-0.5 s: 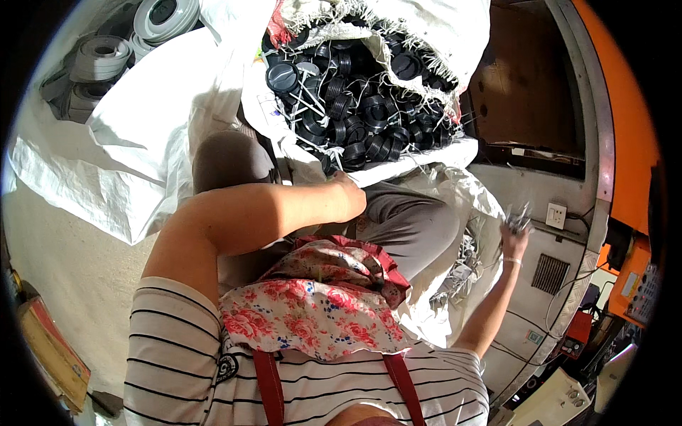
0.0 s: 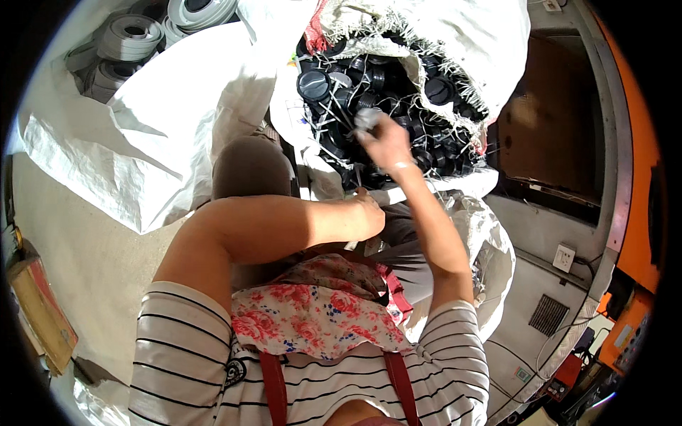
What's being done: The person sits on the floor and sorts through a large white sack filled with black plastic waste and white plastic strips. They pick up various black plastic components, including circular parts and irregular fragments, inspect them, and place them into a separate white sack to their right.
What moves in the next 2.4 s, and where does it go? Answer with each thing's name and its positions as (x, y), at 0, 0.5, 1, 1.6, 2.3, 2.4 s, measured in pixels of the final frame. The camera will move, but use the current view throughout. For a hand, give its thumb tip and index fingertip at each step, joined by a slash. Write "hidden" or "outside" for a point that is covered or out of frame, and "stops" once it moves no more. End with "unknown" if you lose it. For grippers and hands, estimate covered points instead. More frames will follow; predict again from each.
bunch of grey plastic sprues: (367, 118) (375, 95) (435, 121) (429, 126) (438, 101) (432, 106)
grey plastic sprue with disc: (338, 86) (358, 77) hidden hidden hidden hidden
right hand: (362, 133)/(368, 120) (374, 108)/(379, 108) (428, 133)/(433, 133) (423, 130)/(420, 132) (440, 97)/(433, 96) (434, 104)/(428, 104)

